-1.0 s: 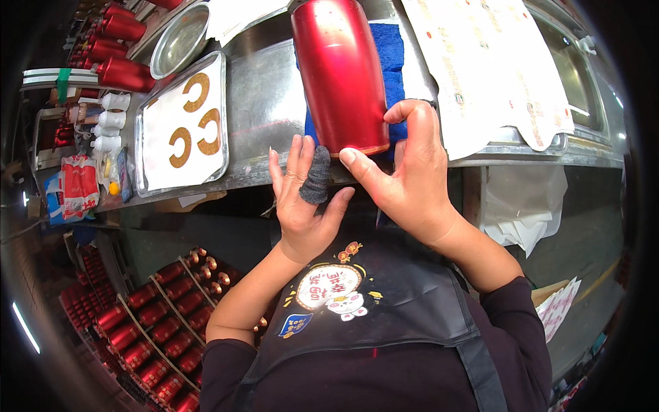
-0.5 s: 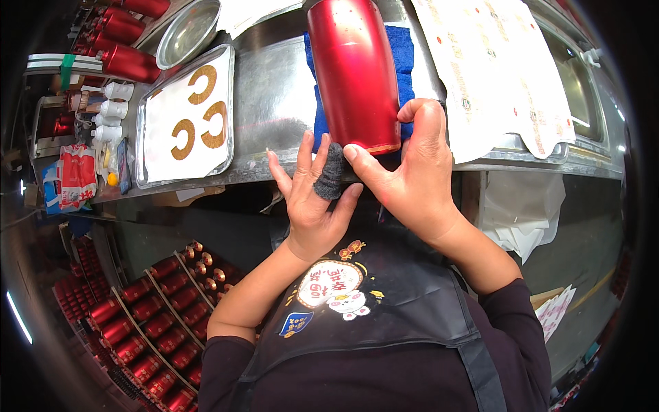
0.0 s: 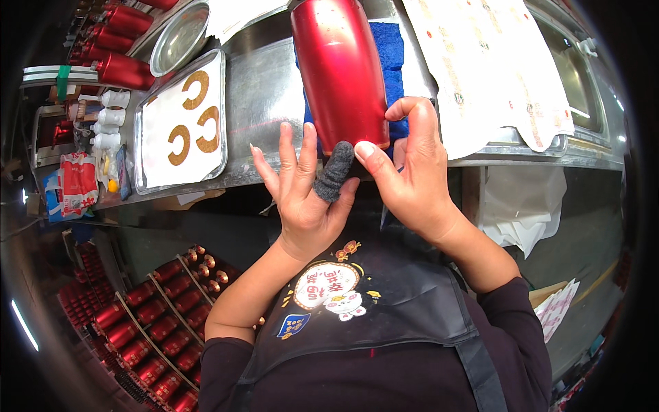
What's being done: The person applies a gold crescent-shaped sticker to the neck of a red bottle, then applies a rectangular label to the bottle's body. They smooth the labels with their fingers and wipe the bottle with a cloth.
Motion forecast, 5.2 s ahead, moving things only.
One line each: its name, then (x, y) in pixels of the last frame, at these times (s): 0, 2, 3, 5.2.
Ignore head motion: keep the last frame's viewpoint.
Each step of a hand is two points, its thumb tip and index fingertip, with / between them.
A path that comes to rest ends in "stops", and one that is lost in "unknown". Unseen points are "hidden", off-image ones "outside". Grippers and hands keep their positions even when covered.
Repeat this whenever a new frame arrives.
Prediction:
left hand: (349, 182)/(342, 152) (344, 146)/(319, 106) (345, 161)/(305, 103) (375, 166)/(310, 83)
right hand: (364, 146)/(391, 114) (392, 183)/(385, 159) (353, 223)/(349, 209) (528, 33)/(531, 37)

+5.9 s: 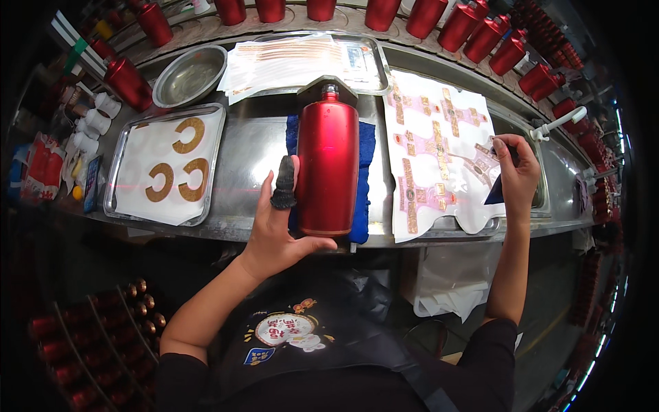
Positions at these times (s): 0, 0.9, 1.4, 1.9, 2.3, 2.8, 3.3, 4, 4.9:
pink and gold label decal: (478, 163) (341, 186) (331, 173) stops
blue squeegee: (496, 192) (400, 203) (384, 167) (379, 160) hidden hidden hidden hidden hidden
left hand: (336, 245)/(297, 162) (308, 212)/(296, 170) (302, 198)/(291, 169) (305, 197)/(291, 179) (317, 198)/(285, 143) (332, 198)/(327, 139) (330, 190)/(328, 132) (327, 216)/(322, 155) (329, 209)/(321, 146)
right hand: (497, 141)/(497, 140) (368, 132)/(368, 131) (343, 109)/(344, 108) (354, 102)/(358, 93) (350, 206)/(375, 147) (353, 177)/(354, 142) (341, 175)/(340, 128) (342, 202)/(344, 148) (335, 187)/(337, 131)

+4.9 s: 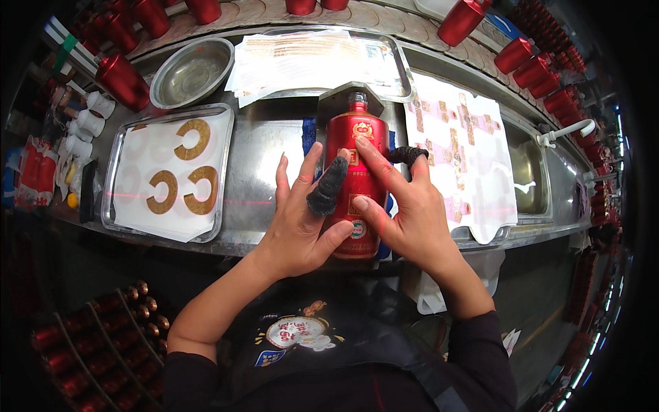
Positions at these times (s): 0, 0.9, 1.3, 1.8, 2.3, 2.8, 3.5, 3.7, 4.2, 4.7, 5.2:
red bottle: (356, 181) (355, 189) (354, 195) (356, 195) (355, 194) (358, 186) (357, 184) (359, 186) (356, 194) stops
left hand: (354, 228)/(348, 163) (352, 227)/(348, 165) (346, 223)/(342, 158) (349, 229)/(344, 162) (348, 230)/(342, 161) (348, 235)/(343, 169) (348, 236)/(344, 167) (349, 236)/(343, 166) (336, 229)/(318, 154) (340, 233)/(315, 155) (344, 233)/(314, 155)
right hand: (360, 205)/(365, 146) (361, 201)/(370, 140) (373, 215)/(378, 156) (369, 229)/(375, 162) (372, 226)/(381, 158) (368, 227)/(373, 157) (364, 223)/(369, 156) (365, 221)/(373, 153) (379, 218)/(394, 154) (378, 223)/(392, 157) (376, 215)/(389, 152)

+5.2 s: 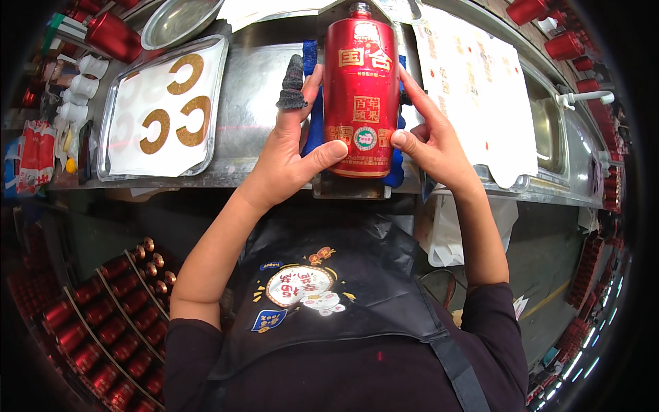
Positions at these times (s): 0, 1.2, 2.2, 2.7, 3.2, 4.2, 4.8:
blue squeegee: hidden hidden hidden (447, 112) (396, 7) (404, 28) (376, 174)
left hand: (350, 151)/(315, 69) (348, 150)/(312, 69) (361, 157)/(345, 72) (357, 175)/(317, 80) (361, 174)/(316, 82) (355, 168)/(313, 80) (312, 153)/(276, 86)
right hand: (387, 136)/(400, 71) (384, 131)/(398, 75) (378, 132)/(389, 60) (455, 96)/(445, 75) (376, 19)/outside (393, 35)/(402, 16) (377, 192)/(371, 184)

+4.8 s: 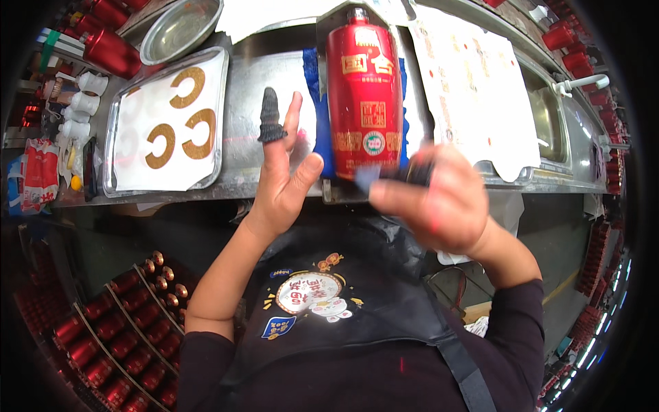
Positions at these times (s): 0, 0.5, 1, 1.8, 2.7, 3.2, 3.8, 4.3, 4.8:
pink and gold label decal: (372, 102) (372, 102) (370, 101) (337, 107) (384, 107) (385, 101) (385, 97) (382, 136) (384, 123)
blue squeegee: (383, 177) (385, 163) (381, 131) (427, 152) (419, 95) (418, 153) (358, 186) (363, 162) (411, 176)
left hand: (320, 160)/(279, 96) (319, 168)/(280, 100) (384, 180)/(353, 91) (360, 182)/(330, 86) (372, 175)/(346, 87) (381, 190)/(368, 144) (372, 161)/(348, 120) (377, 164)/(348, 103) (363, 170)/(328, 106)
right hand: (385, 195)/(379, 188) (388, 204)/(382, 197) (385, 136)/(383, 124) (418, 138)/(431, 135) (406, 88)/(416, 76) (406, 159)/(422, 146) (372, 165)/(363, 159) (382, 166)/(371, 156) (400, 185)/(404, 171)

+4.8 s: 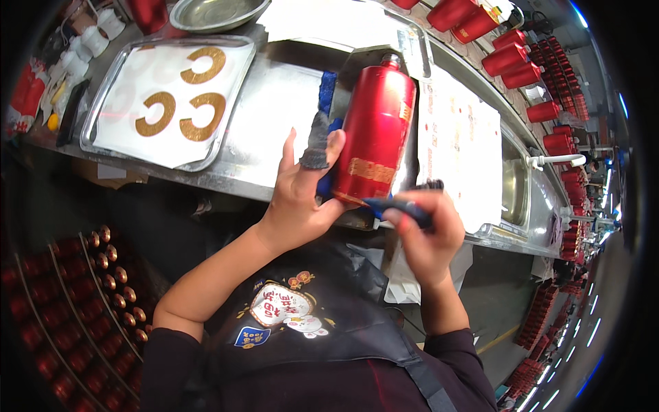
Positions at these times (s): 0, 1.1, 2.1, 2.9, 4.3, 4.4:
red bottle: (375, 132) (372, 135) (392, 162) (119, 238) hidden hidden
pink and gold label decal: (386, 160) (355, 138) (398, 174) hidden hidden hidden
blue squeegee: (397, 210) (420, 193) hidden hidden (428, 215) (427, 217)
left hand: (351, 197)/(342, 131) (353, 209)/(352, 129) (404, 50)/(377, 49) (112, 227)/(111, 231) outside outside
right hand: (385, 216)/(393, 204) (418, 179)/(422, 179) (375, 224)/(426, 162) (417, 123)/(434, 77) (433, 170)/(455, 143) (438, 180)/(461, 156)

